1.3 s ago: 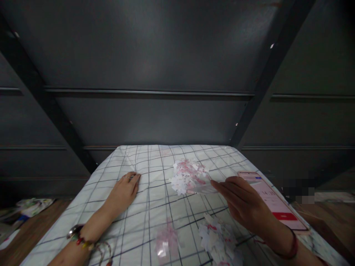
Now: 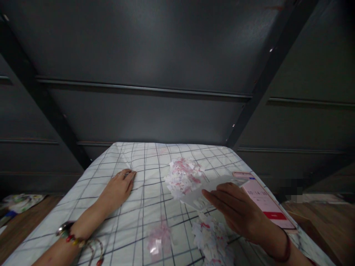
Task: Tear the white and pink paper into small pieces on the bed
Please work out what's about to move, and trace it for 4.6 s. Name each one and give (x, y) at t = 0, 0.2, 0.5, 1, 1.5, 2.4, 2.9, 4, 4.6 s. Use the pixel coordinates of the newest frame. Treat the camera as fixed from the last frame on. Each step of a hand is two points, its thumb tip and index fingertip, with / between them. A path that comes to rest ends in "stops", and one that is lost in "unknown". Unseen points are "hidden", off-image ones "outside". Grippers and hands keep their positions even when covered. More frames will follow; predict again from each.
translucent plastic set square: (200, 196) (198, 191) (201, 194) (200, 196) (202, 194) (208, 193) (211, 193) (204, 196) (205, 194)
right hand: (223, 202)/(202, 194) (223, 199)/(201, 192) (224, 200)/(202, 191) (225, 203)/(202, 193) (230, 199)/(205, 188) (232, 193)/(212, 186) (235, 193)/(213, 188) (227, 199)/(207, 190) (229, 198)/(207, 190)

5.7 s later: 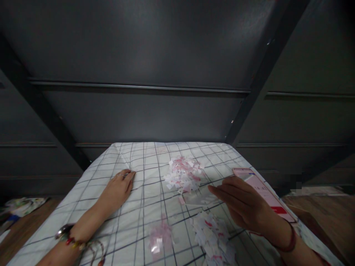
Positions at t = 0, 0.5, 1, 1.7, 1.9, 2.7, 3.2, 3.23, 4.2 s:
translucent plastic set square: (204, 194) (201, 193) (197, 192) (205, 194) (205, 193) (210, 200) (211, 196) stops
left hand: (132, 181)/(136, 174) (132, 180)/(135, 174) (131, 180)/(135, 174) (131, 181)/(135, 173) (131, 181)/(135, 174) (178, 218)/(189, 206) (173, 214)/(183, 207) (174, 215)/(183, 207) (171, 206)/(180, 204)
right hand: (229, 196)/(208, 190) (224, 195)/(205, 189) (218, 196)/(200, 193) (227, 194)/(209, 191) (226, 194)/(208, 191) (232, 202)/(212, 197) (234, 196)/(211, 191) (233, 196)/(211, 190) (233, 197)/(212, 193)

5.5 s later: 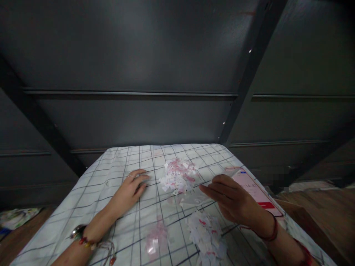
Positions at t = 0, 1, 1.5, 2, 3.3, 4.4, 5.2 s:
translucent plastic set square: (197, 194) (196, 189) (190, 192) (186, 198) (182, 196) (177, 199) (176, 210)
left hand: (146, 184)/(149, 179) (140, 184)/(137, 174) stops
right hand: (218, 193)/(201, 190) (215, 189)/(197, 185) (211, 195)/(191, 189) (205, 202)/(187, 197) (201, 203)/(185, 196) (197, 213)/(181, 204) (195, 219)/(178, 214)

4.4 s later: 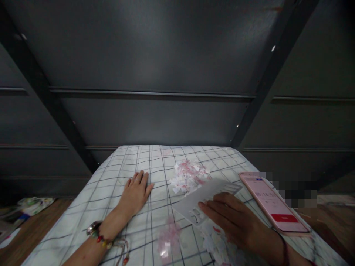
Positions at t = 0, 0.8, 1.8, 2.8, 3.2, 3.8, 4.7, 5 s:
translucent plastic set square: (197, 203) (196, 215) (211, 193) (210, 196) (213, 201) (206, 200) (210, 192) (209, 198)
right hand: (221, 220)/(201, 209) (218, 227)/(198, 220) (237, 200)/(213, 187) (235, 204)/(213, 195) (238, 207)/(217, 198) (231, 208)/(210, 198) (236, 199)/(215, 189) (236, 205)/(214, 196)

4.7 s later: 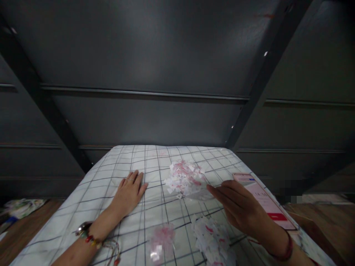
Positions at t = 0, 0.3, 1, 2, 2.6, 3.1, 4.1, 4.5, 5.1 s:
translucent plastic set square: (202, 192) (201, 198) (201, 196) (198, 196) (195, 208) (200, 200) (206, 190) (207, 189) (202, 193)
right hand: (227, 198)/(207, 189) (227, 204)/(205, 195) (225, 204)/(204, 194) (223, 202)/(203, 193) (218, 212)/(199, 202) (223, 207)/(203, 195) (228, 195)/(208, 183) (227, 194)/(209, 182) (224, 201)/(204, 186)

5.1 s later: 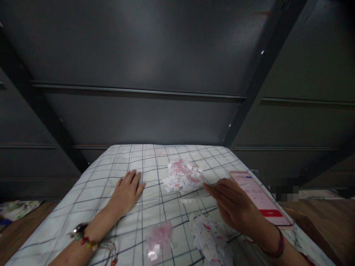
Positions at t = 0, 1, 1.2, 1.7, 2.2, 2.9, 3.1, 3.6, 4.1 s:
translucent plastic set square: (200, 191) (197, 193) (203, 188) (199, 192) (201, 201) (197, 203) (196, 193) (210, 195) (206, 199)
right hand: (221, 199)/(201, 185) (220, 198)/(201, 188) (224, 194)/(205, 183) (219, 199)/(201, 189) (223, 205)/(203, 197) (218, 209)/(200, 200) (222, 198)/(202, 190) (235, 193)/(214, 190) (226, 200)/(208, 196)

